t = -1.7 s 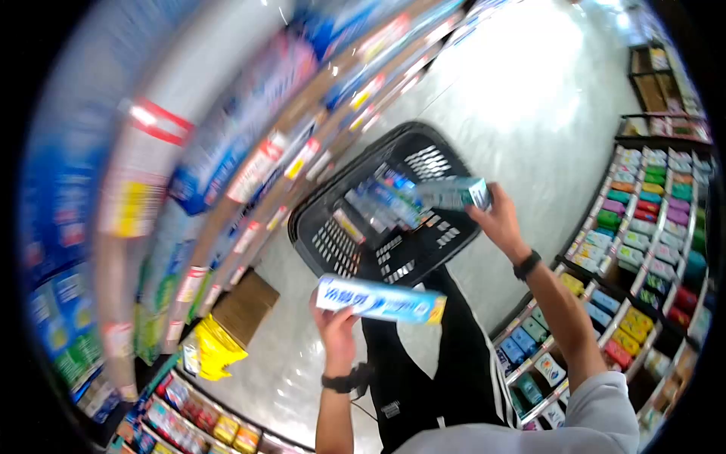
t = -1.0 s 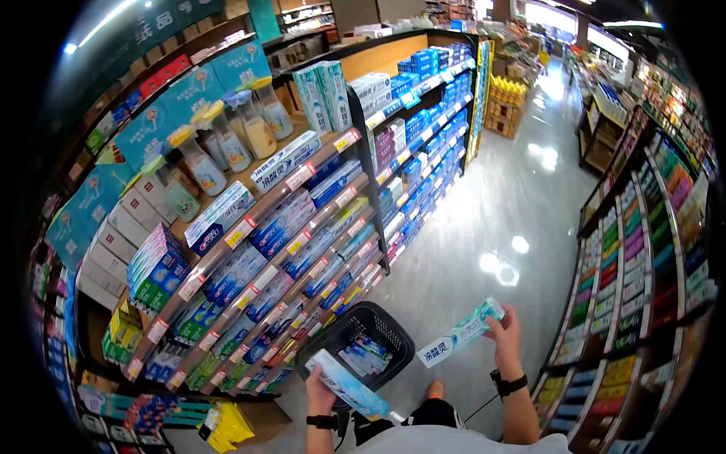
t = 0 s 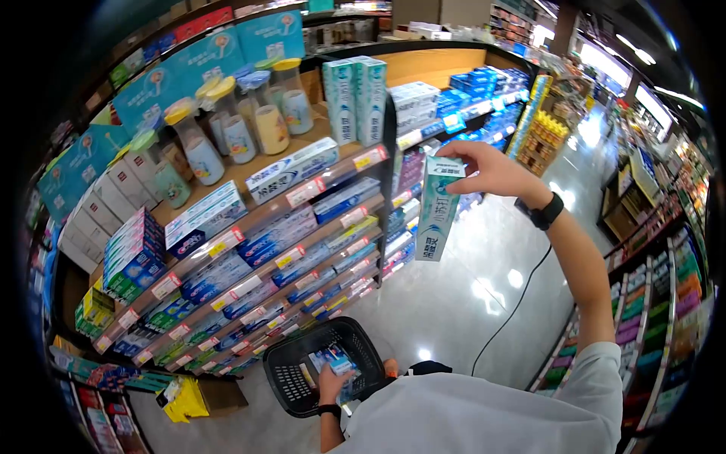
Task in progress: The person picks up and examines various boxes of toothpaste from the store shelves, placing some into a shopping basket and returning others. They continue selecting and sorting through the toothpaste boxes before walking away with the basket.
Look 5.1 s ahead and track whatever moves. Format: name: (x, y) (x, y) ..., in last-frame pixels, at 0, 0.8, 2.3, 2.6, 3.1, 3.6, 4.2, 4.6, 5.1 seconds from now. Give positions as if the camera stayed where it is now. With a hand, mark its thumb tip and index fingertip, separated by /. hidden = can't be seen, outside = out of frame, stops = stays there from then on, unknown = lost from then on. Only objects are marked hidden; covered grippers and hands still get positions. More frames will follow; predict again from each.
teal and white toothpaste box: (438, 208) (353, 110) (359, 120) (359, 120) (359, 120) (359, 120) (359, 120) (359, 120) hidden
light blue and white toothpaste box with yellow end: (338, 365) (346, 330) (355, 274) (362, 267) (367, 262) (359, 291) (380, 326) (383, 326) (397, 328)
left hand: (353, 371)/(340, 366) (356, 325)/(334, 322) (318, 282)/(316, 279) (324, 274)/(326, 271) (319, 276)/(332, 266) (320, 311)/(325, 305) (343, 341)/(348, 340) (347, 342)/(351, 341) (371, 338)/(365, 341)
right hand: (452, 186)/(442, 156) (368, 74)/(351, 59) (392, 209)/(381, 200) (396, 235)/(386, 228) (395, 226)/(390, 234) (384, 251)/(380, 259) (403, 291)/(401, 298) (405, 292)/(403, 299) (410, 302)/(410, 296)

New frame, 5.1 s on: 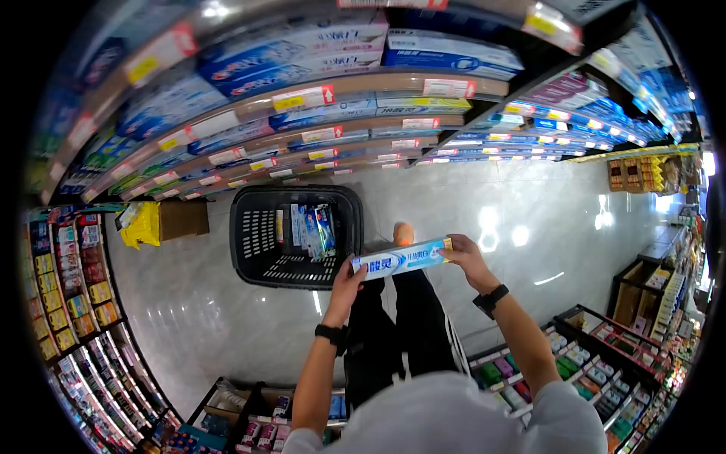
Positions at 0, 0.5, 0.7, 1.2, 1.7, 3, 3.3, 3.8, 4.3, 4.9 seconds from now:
light blue and white toothpaste box with yellow end: (402, 260) (383, 139) (394, 132) (401, 129) (407, 130) (406, 131) (409, 131) (400, 130) hidden hidden
left hand: (364, 259)/(354, 251) (361, 150)/(350, 139) (376, 137)/(367, 126) (381, 131)/(371, 128) (382, 128)/(371, 126) (382, 129)/(375, 127) (384, 129)/(377, 126) (392, 166)/(389, 163) (375, 266)/(370, 270) (281, 270)/(279, 267)
right hand: (440, 244)/(444, 229) (413, 144)/(423, 128) (421, 135)/(432, 121) (422, 132)/(434, 123) (432, 143)/(446, 129) (428, 141)/(445, 127) (430, 145)/(443, 130) (407, 235)/(404, 228) (372, 247)/(374, 245) (325, 227)/(335, 224)

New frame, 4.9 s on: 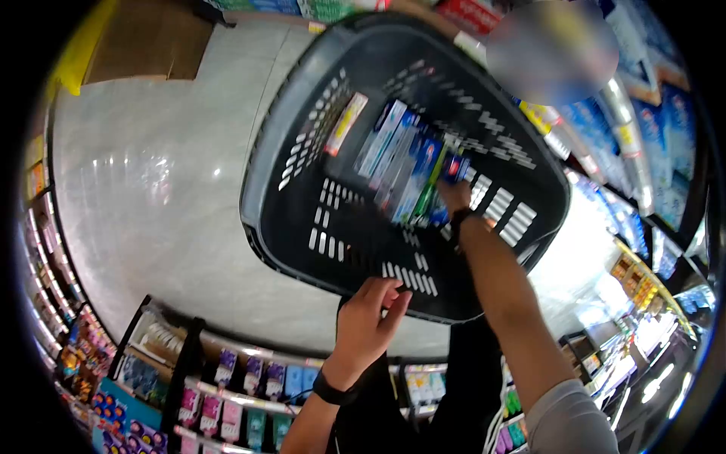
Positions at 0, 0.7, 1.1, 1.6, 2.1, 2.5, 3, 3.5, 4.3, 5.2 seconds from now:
shiny dark blue toothpaste box: (449, 182) (387, 232) (367, 181) (394, 39) outside hidden hidden hidden hidden hidden
left hand: (405, 293)/(398, 281) (342, 215)/(320, 195) (238, 167)/(255, 141) (188, 66)/(214, 32) (404, 51)/outside unknown
right hand: (437, 177)/(452, 181) (400, 286)/(414, 207) (443, 235)/(467, 150) (570, 122)/outside (407, 8)/outside unknown

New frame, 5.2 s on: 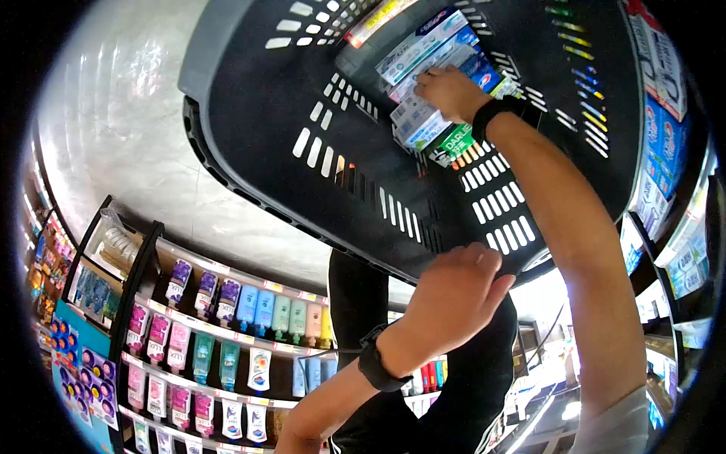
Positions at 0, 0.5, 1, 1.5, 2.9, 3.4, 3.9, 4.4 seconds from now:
blue Crest toothpaste box with mint leaves: (451, 109) (557, 296) (364, 346) (271, 439) (78, 256) hidden hidden hidden
green Darlie toothpaste box: (472, 128) (472, 128) (471, 121) (494, 199) hidden hidden hidden hidden
left hand: (507, 275)/(489, 266) (488, 273)/(428, 191) (309, 319)/(346, 255) (250, 361)/(260, 341) (111, 219)/(119, 210) (76, 175)/(91, 160) unknown
right hand: (443, 106)/(426, 91) (494, 219)/(491, 187) (471, 119)/(461, 104) (494, 215)/(497, 170) unknown

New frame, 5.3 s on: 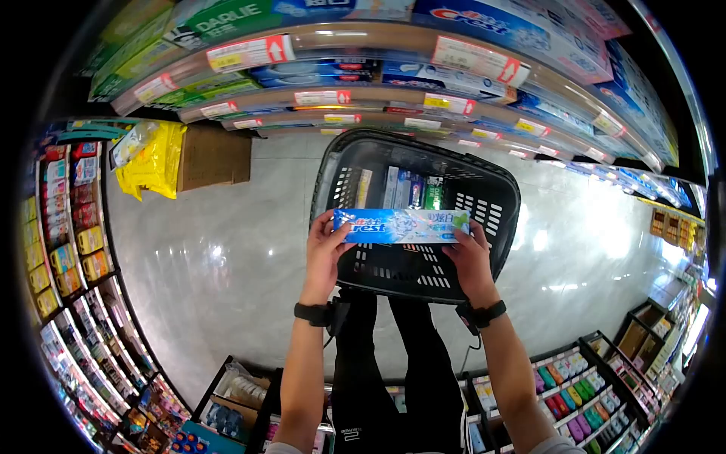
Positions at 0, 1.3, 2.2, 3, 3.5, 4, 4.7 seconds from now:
blue Crest toothpaste box with mint leaves: (400, 226) (601, 198) (583, 240) (508, 380) (463, 402) (460, 405) (501, 351)
left hand: (341, 223)/(335, 210) (577, 160)/(564, 141) (564, 220)/(549, 198) (458, 396)/(443, 376) (404, 419)/(382, 387) (394, 416)/(374, 373) (464, 346)/(455, 307)
right hand: (457, 228)/(459, 216) (639, 233)/(619, 215) (608, 259)/(604, 247) (556, 371)/(554, 355) (526, 391)/(524, 368) (528, 404)/(529, 377) (539, 361)/(540, 343)

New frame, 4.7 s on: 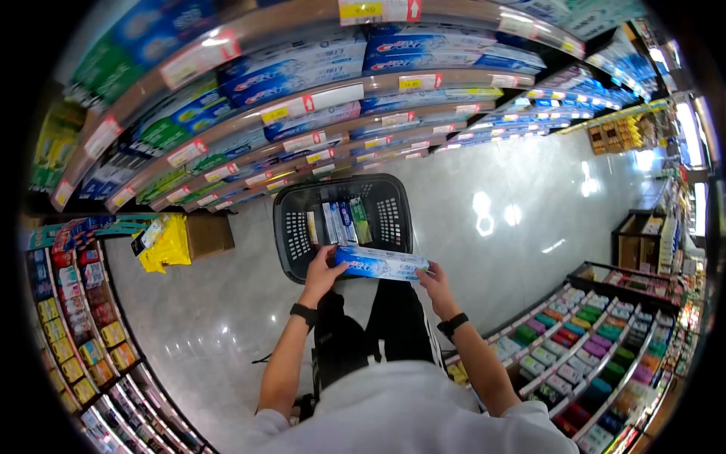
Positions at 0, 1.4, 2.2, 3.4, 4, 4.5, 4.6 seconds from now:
blue Crest toothpaste box with mint leaves: (381, 264) (390, 130) hidden hidden hidden hidden hidden
navy and white Crest toothpaste box: (346, 222) (346, 222) (346, 222) (333, 245) (307, 264) (302, 279) (299, 283)
green Darlie toothpaste box: (361, 220) (361, 220) (361, 220) (361, 220) (362, 219) (333, 229) (329, 228)
left hand: (347, 261)/(338, 246) (367, 133)/(356, 126) (362, 214)/(359, 210) (324, 252)/(312, 248) (304, 264)/(313, 264) (292, 272)/(302, 269) (290, 276)/(298, 273)
right hand: (417, 266)/(421, 259) (413, 133)/(421, 118) (368, 213)/(369, 207) (332, 239)/(335, 232) (354, 220)/(369, 210) (331, 225)/(333, 221) (328, 219)/(327, 224)

